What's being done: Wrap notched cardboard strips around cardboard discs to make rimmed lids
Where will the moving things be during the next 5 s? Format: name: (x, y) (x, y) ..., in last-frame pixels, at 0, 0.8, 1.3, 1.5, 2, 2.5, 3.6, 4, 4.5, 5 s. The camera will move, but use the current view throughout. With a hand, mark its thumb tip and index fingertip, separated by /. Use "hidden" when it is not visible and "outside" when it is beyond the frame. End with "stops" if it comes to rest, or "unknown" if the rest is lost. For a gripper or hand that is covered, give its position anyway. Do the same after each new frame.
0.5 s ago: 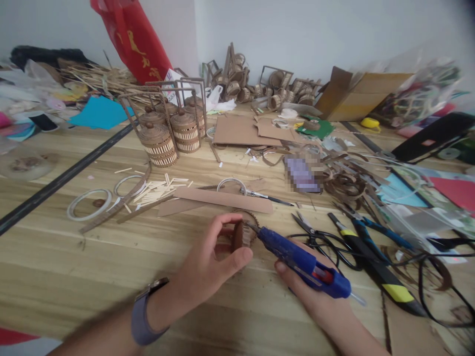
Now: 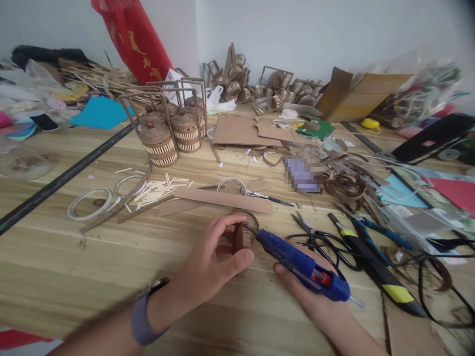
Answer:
blue hot glue gun: (303, 264) (304, 267) (305, 269) (305, 270) (305, 271) (305, 272) (275, 272) stops
cardboard disc lid with notched rim: (242, 242) (242, 250) (243, 251) (243, 252) (244, 252) (244, 252) (244, 255) (249, 266) (252, 264) hidden
left hand: (251, 250)/(244, 221) (253, 254)/(245, 225) (252, 253)/(245, 226) (253, 254)/(244, 227) (253, 253)/(245, 227) (252, 254)/(245, 228) (250, 275)/(255, 242) (253, 288)/(257, 269) (257, 286)/(259, 277) (287, 260)/(287, 249)
right hand: (275, 258)/(287, 278) (275, 261)/(286, 281) (275, 261)/(285, 282) (275, 262)/(284, 282) (274, 262)/(282, 281) (278, 257)/(286, 274) (279, 251)/(271, 243) (277, 263)/(274, 261) (276, 266)/(272, 273) unknown

